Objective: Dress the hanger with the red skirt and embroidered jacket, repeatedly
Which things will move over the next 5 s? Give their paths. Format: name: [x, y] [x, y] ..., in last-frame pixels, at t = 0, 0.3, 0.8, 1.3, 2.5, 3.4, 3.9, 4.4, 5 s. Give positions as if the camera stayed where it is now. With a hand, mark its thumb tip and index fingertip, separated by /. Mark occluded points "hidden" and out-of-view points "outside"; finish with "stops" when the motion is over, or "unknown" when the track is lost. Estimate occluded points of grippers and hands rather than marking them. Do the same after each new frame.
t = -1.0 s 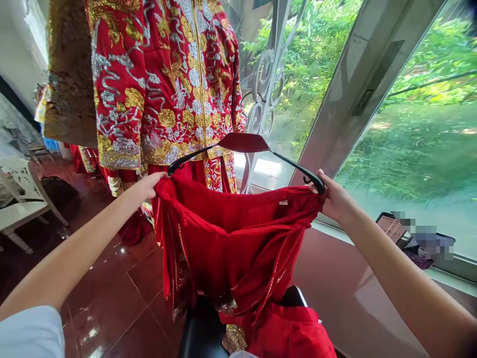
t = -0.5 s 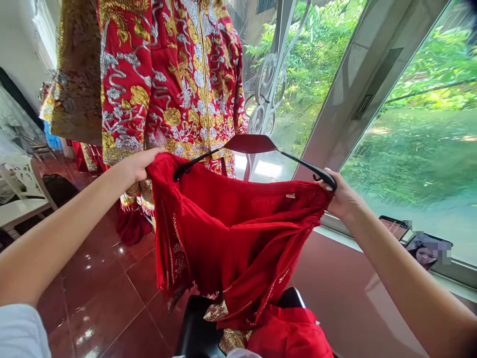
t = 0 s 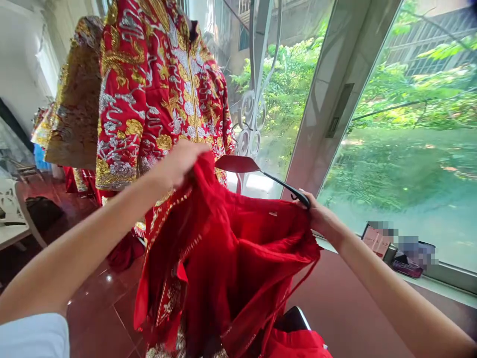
red jacket with gold embroidery: [227, 261] [234, 264] [246, 249] [255, 246] [237, 248] [237, 253] stops
right hand: [297, 188]/[304, 202] [300, 182]/[305, 199] [323, 165]/[321, 154] [326, 176]/[329, 162] [275, 171]/[291, 183] [296, 185]/[296, 176] [296, 176]/[288, 183] [306, 176]/[297, 184] [258, 197]/[277, 223]

